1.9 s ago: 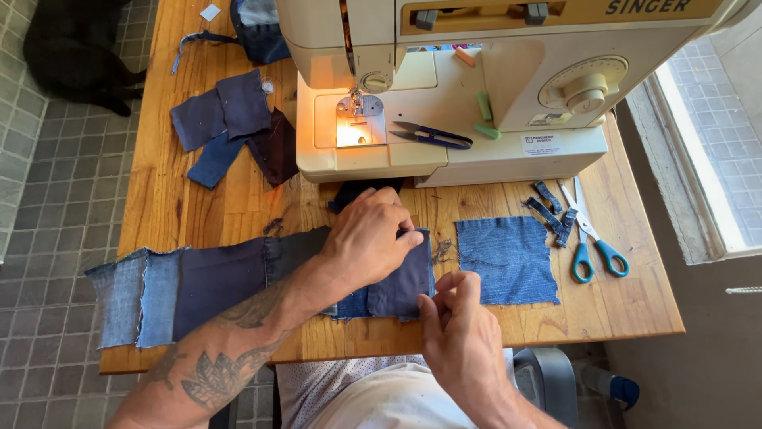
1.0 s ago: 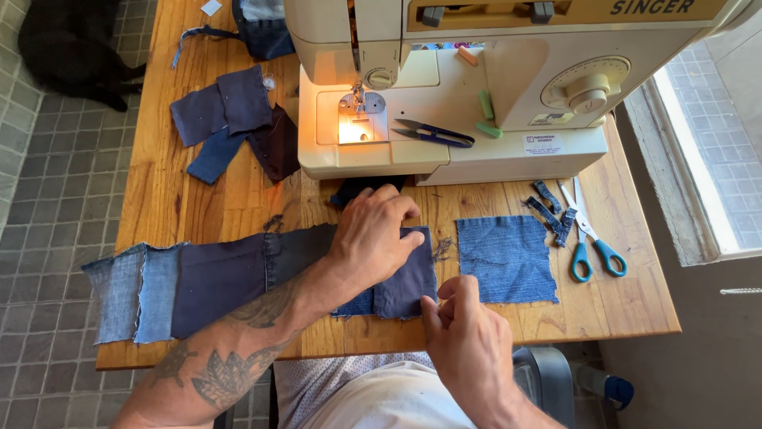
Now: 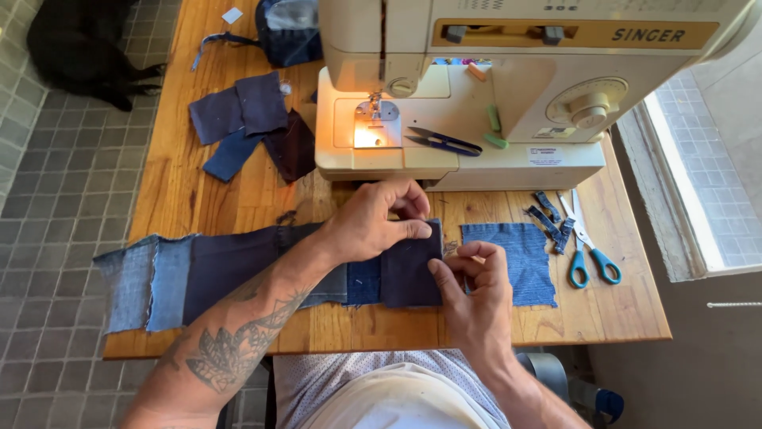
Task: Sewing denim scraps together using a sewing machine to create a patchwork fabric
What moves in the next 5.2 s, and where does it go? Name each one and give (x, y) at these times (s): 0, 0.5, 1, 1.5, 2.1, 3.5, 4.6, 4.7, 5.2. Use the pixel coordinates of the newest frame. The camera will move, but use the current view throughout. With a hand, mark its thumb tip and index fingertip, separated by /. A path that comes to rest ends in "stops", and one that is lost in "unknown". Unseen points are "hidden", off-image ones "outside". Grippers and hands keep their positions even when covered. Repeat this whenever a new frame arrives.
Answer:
denim patchwork strip: (272, 256) (240, 235) (237, 195) (243, 185) (261, 194) (262, 195) (246, 181) (245, 182) (241, 193)
left hand: (430, 232)/(421, 217) (382, 151)/(372, 141) (379, 113)/(355, 109) (371, 106)/(350, 106) (327, 103)/(327, 104) (342, 105)/(333, 105) (345, 125)/(363, 107) (348, 125)/(351, 113) (356, 177)/(343, 135)
right hand: (434, 265)/(460, 255) (390, 189)/(392, 159) (370, 164)/(371, 147) (375, 162)/(374, 150) (377, 158)/(371, 143) (378, 158)/(372, 142) (379, 166)/(375, 144) (380, 167)/(376, 148) (387, 160)/(393, 166)

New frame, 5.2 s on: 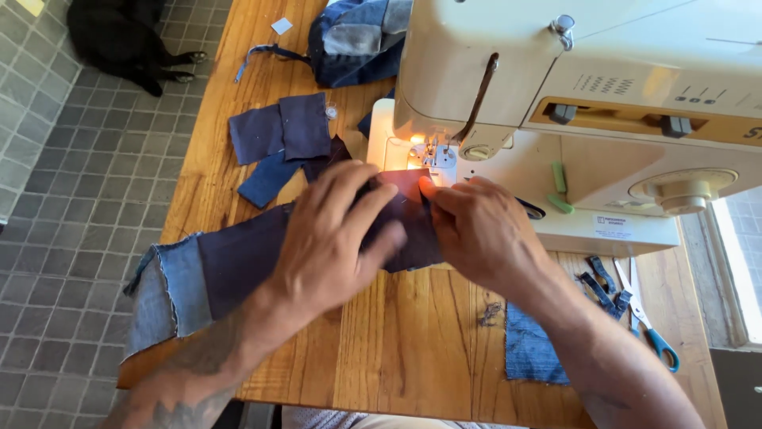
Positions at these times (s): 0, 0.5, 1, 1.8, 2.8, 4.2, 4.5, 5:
denim patchwork strip: (276, 238) (268, 229) (250, 216) (274, 215) (273, 218) (271, 209) stops
left hand: (402, 234)/(392, 186) (355, 220)/(387, 197) (327, 232)/(374, 180) (401, 214)/(425, 181) (397, 217)/(422, 186) (418, 261)/(421, 183) (413, 222)/(423, 182) (407, 217)/(423, 177)
right hand: (434, 213)/(438, 218) (424, 204)/(430, 187) (409, 207)/(430, 185) (483, 147)/(493, 173) (485, 122)/(497, 143) (435, 231)/(415, 219) (435, 228)/(418, 220) (431, 226)/(417, 220)

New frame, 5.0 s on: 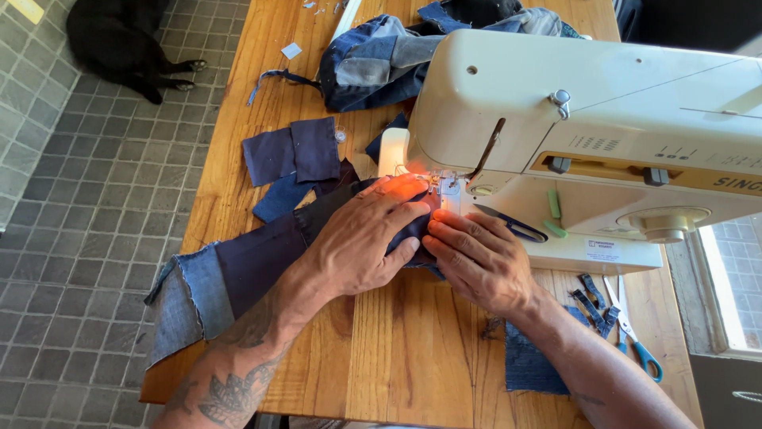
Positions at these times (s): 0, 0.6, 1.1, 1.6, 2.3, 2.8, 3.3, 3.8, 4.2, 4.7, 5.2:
denim patchwork strip: (293, 237) (292, 234) (294, 234) (318, 250) (285, 239) (285, 247) (285, 244) (291, 244) stops
left hand: (417, 242)/(431, 205) (413, 239)/(426, 207) (414, 240)/(425, 206) (413, 116)/(444, 120) (403, 168)/(402, 155) (402, 192)/(391, 195) (419, 194)/(411, 183) (425, 196)/(412, 179) (420, 200)/(403, 181) (422, 216)/(425, 196) (415, 222)/(415, 198)
right hand: (441, 253)/(428, 247) (442, 251)/(430, 243) (438, 251)/(430, 241) (441, 254)/(430, 245) (435, 260)/(420, 251) (425, 272)/(410, 262) (451, 228)/(440, 216) (436, 236)/(428, 221) (437, 236)/(436, 221) (443, 231)/(444, 215) (442, 232)/(437, 219)

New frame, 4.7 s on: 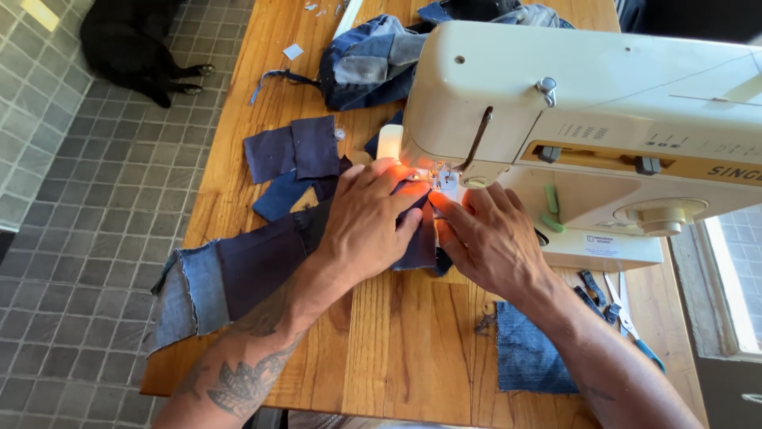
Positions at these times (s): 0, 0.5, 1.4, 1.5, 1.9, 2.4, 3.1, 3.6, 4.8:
left hand: (419, 211)/(423, 191) (413, 216)/(413, 193) (414, 211)/(412, 188) (414, 210)/(410, 180) (421, 224)/(423, 188) (421, 223)/(420, 192) (418, 227)/(416, 199) (420, 226)/(417, 197) (416, 225)/(423, 192)
right hand: (439, 224)/(441, 209) (437, 225)/(433, 212) (433, 225)/(432, 214) (433, 225)/(435, 214) (439, 223)/(440, 211) (500, 179)/(500, 201) (475, 157)/(470, 152) (517, 180)/(510, 186) (435, 244)/(427, 235)

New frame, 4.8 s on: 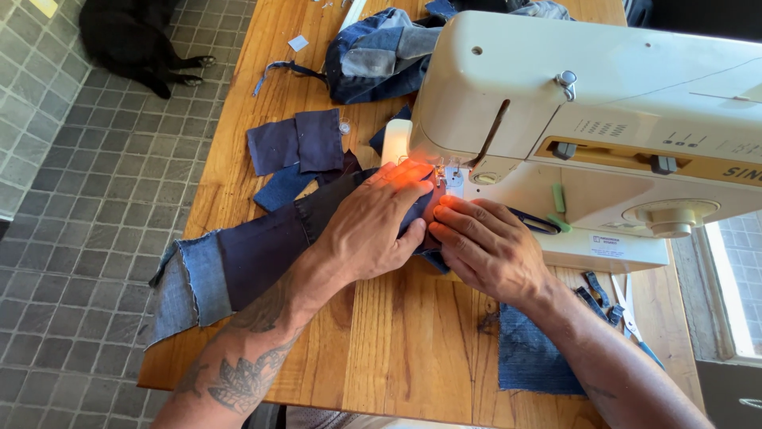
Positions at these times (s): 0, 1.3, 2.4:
denim patchwork strip: (294, 229) (292, 214) (288, 196)
left hand: (421, 223)/(428, 190) (435, 199)/(424, 163) (427, 174)/(416, 129)
right hand: (441, 242)/(434, 233) (436, 238)/(444, 217) (446, 233)/(455, 228)

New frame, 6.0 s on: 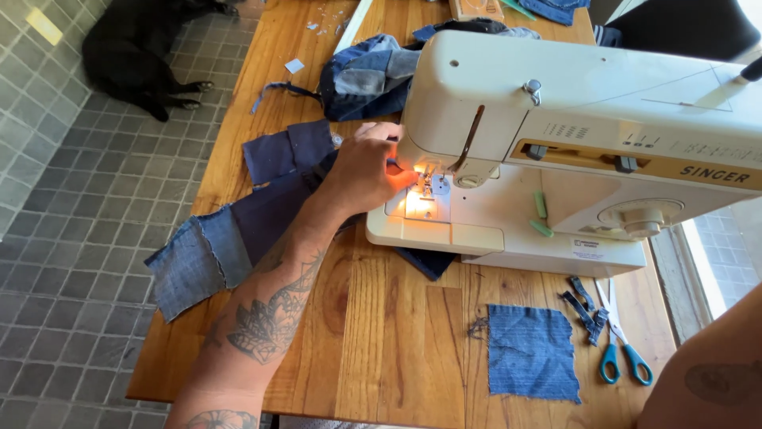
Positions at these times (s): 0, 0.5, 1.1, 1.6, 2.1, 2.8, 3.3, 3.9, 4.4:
denim patchwork strip: (289, 199) (286, 199) (283, 207) (283, 221) (277, 223) (275, 224) (317, 310) (327, 335) (305, 352)
black thread snips: hidden (518, 192) (491, 209) (470, 222) (425, 206) (419, 206) (489, 220) (507, 229) (507, 229)
left hand: (417, 175)/(402, 163) (415, 172)/(401, 147) (416, 173)/(403, 155) (396, 189)/(388, 192) (391, 188)/(392, 184) (388, 203)/(392, 191) (446, 393)/(457, 393) (352, 342)/(334, 287) (378, 367)/(375, 314)

